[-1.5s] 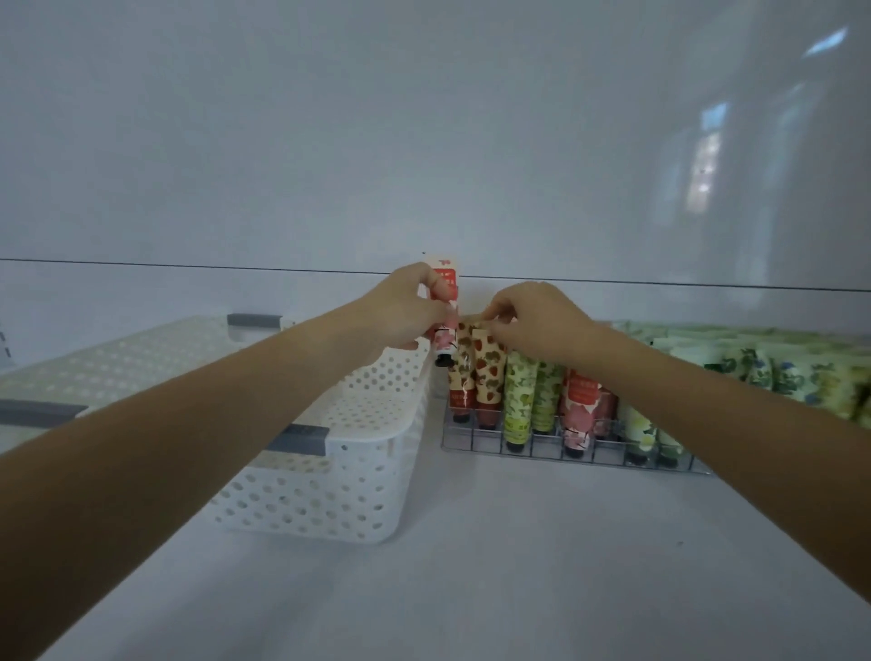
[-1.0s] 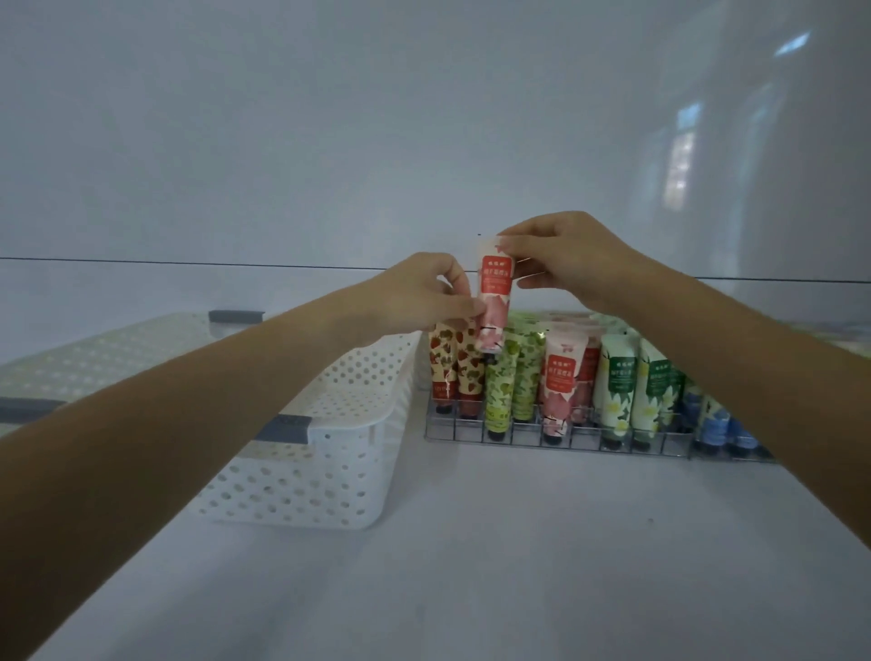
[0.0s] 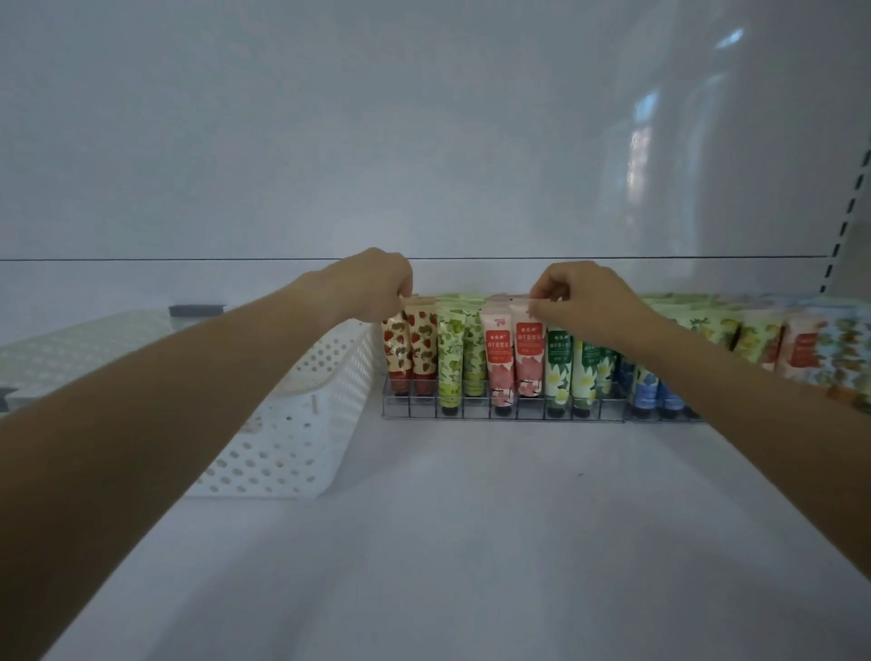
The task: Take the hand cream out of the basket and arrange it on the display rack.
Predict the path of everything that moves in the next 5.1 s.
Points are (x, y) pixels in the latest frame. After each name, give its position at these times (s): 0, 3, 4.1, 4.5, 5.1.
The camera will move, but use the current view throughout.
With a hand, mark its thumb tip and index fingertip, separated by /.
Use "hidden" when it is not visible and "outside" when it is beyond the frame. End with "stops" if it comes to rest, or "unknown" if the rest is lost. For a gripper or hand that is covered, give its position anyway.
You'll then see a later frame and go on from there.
light green patterned hand cream tube: hidden (113, 365) (391, 244) (466, 312) (472, 343)
strawberry hand cream tube: hidden (170, 399) (281, 216) (394, 257) (396, 307)
left hand: (392, 295)/(404, 301) (147, 397)/(197, 387) (301, 194)/(334, 189) (415, 220)/(420, 227) (400, 264)/(395, 255)
right hand: (527, 301)/(528, 304) (120, 357)/(124, 346) (377, 197)/(370, 206) (456, 269)/(460, 255) (463, 305)/(467, 289)

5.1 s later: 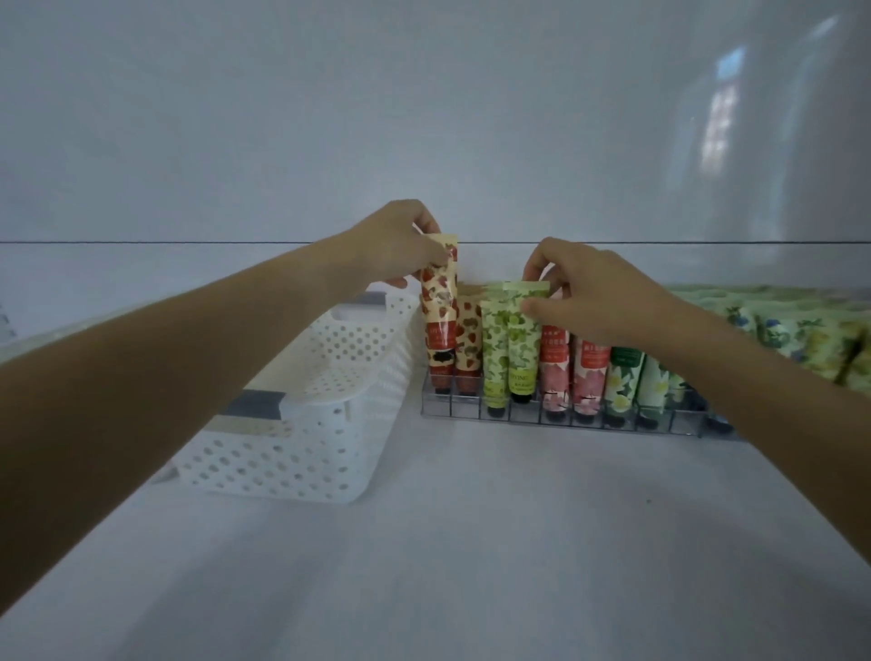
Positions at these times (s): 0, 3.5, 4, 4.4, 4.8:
light green patterned hand cream tube: (524, 341) hidden (525, 365) stops
strawberry hand cream tube: (440, 297) hidden hidden (435, 355) (435, 355)
strawberry hand cream tube: hidden (184, 359) (245, 236) (335, 199) (513, 254)
floral hand cream tube with dark green label: hidden (211, 332) (205, 221) (286, 174) (442, 202)
left hand: (445, 249)/(440, 239) (226, 337)/(235, 329) (233, 242)/(209, 228) (312, 177)/(305, 167) (457, 179)/(462, 201)
right hand: (516, 298)/(521, 280) (169, 354)/(181, 344) (245, 209)/(252, 219) (305, 152)/(335, 182) (502, 201)/(492, 224)

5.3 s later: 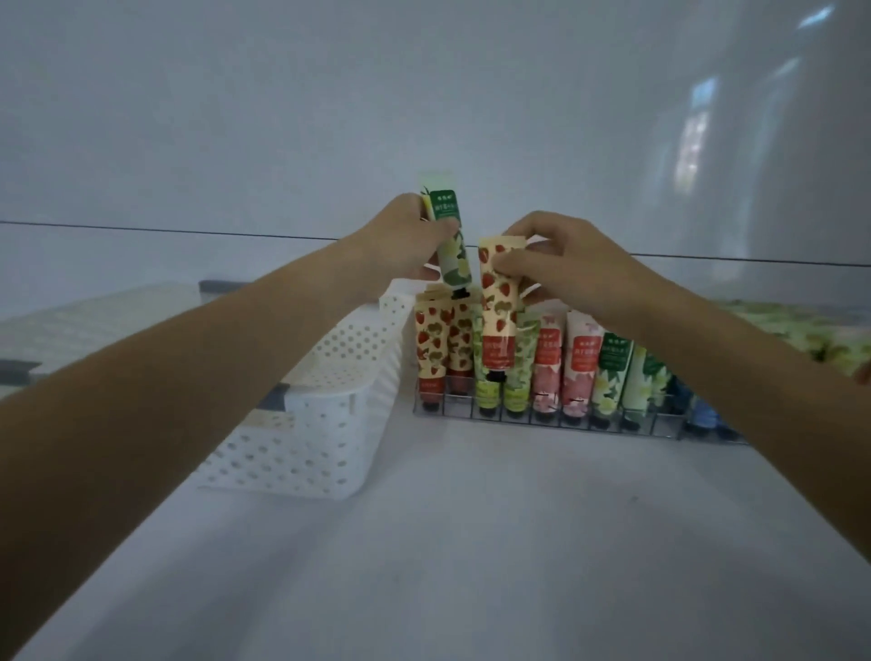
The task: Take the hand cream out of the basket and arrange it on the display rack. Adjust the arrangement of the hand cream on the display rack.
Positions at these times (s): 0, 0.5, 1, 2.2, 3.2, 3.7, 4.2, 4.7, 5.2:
strawberry hand cream tube: (499, 307) (460, 358) stops
floral hand cream tube with dark green label: (446, 234) (401, 224) (568, 251) (670, 372) stops
left hand: (454, 219)/(461, 225) (411, 213)/(420, 217) (565, 226)/(559, 250) (540, 275)/(554, 272) (418, 297)/(434, 300) (413, 290)/(437, 289) (433, 293)/(468, 299) (435, 295)/(473, 291) (427, 292)/(453, 278)
right hand: (488, 253)/(493, 259) (447, 318)/(454, 302) (572, 189)/(571, 210) (691, 340)/(691, 296) (480, 304)/(452, 296) (478, 276)/(456, 274) (499, 304)/(481, 308) (511, 297)/(499, 293) (510, 287)/(500, 273)

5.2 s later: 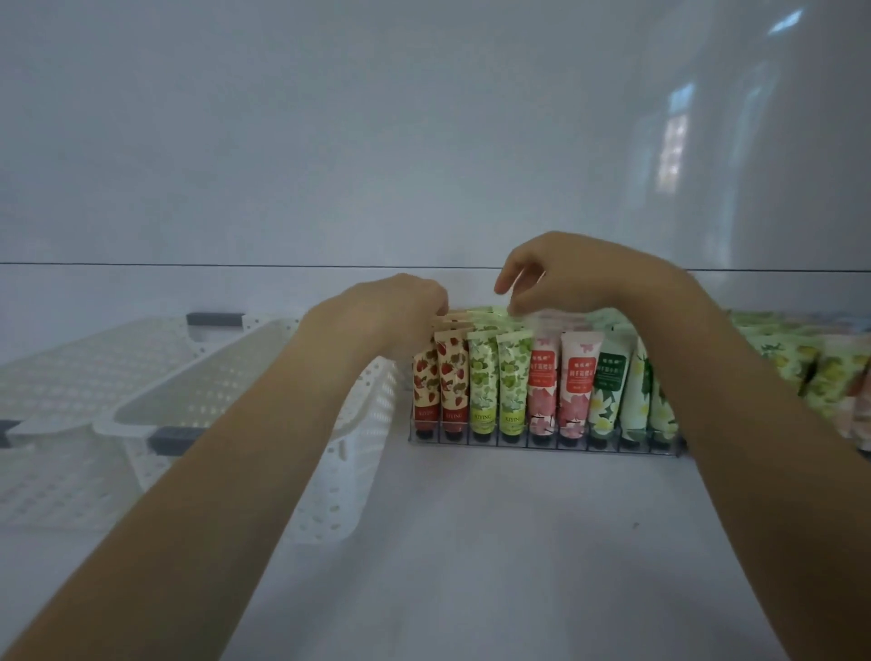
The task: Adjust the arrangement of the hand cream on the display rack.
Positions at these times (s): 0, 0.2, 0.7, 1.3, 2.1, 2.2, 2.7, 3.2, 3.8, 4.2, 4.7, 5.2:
left hand: (418, 317)/(444, 300) (401, 255)/(423, 259) (425, 307)/(429, 315) (441, 303)/(450, 311) (435, 308)/(454, 317) (435, 307)/(452, 317) (423, 298)/(434, 304) (425, 311)/(443, 315) (449, 296)/(468, 304) (456, 305)/(472, 313) (458, 305)/(466, 321) (465, 297)/(478, 310)
right hand: (501, 309)/(491, 295) (489, 256)/(479, 251) (462, 322)/(450, 324) (476, 323)/(457, 315) (502, 324)/(494, 325) (499, 323)/(492, 325) (454, 306)/(443, 306) (455, 310)/(442, 315) (470, 315)/(469, 314) (482, 291)/(474, 291) (472, 316)/(469, 318) (497, 319)/(493, 320)

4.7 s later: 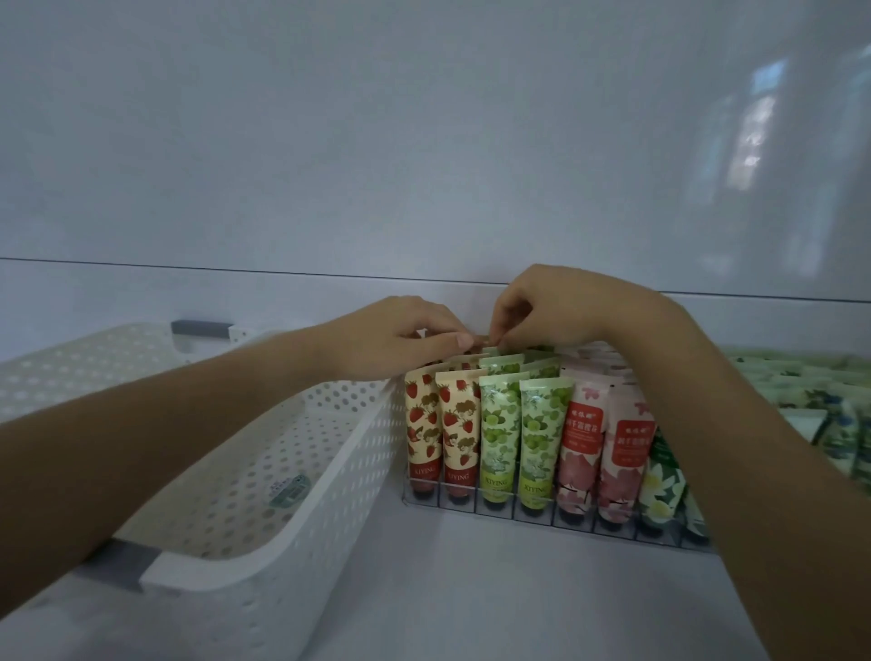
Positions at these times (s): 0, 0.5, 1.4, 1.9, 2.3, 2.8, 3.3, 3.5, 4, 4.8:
left hand: (472, 335)/(483, 352) (479, 329)/(500, 340) (489, 331)/(476, 356) (426, 312)/(447, 313) (431, 326)/(456, 320) (428, 323)/(460, 320) (437, 315)/(467, 334) (463, 319)/(476, 336) (456, 318)/(475, 324) (448, 306)/(468, 312)
right hand: (491, 348)/(486, 351) (523, 353)/(517, 356) (531, 354)/(514, 354) (470, 317)/(444, 319) (481, 324)/(449, 331) (496, 317)/(469, 324) (514, 310)/(498, 309) (508, 310)/(496, 314) (503, 325)/(487, 334) (547, 308)/(528, 314)

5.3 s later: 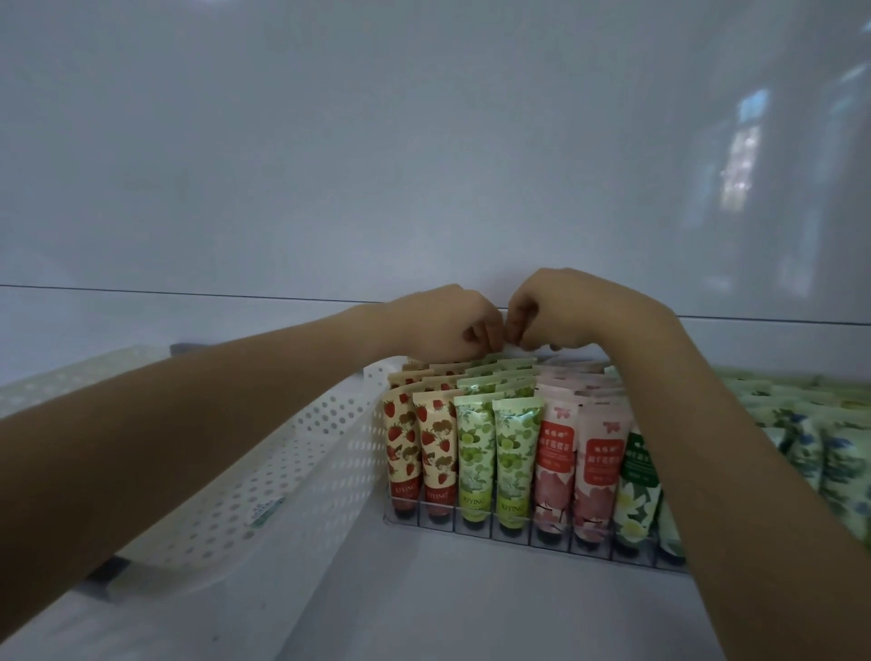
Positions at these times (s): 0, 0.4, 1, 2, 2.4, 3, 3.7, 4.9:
left hand: (473, 338)/(498, 348) (476, 339)/(493, 338) (483, 363)/(489, 370) (439, 362)/(452, 368) (420, 365)/(432, 371) (419, 347)/(427, 354) (416, 359)/(412, 360) (411, 359)/(421, 365)
right hand: (524, 345)/(505, 347) (515, 354)/(504, 348) (508, 372)/(501, 371) (474, 366)/(473, 367) (467, 353)/(469, 355) (470, 348)/(463, 351) (447, 347)/(437, 349) (426, 371)/(429, 372)

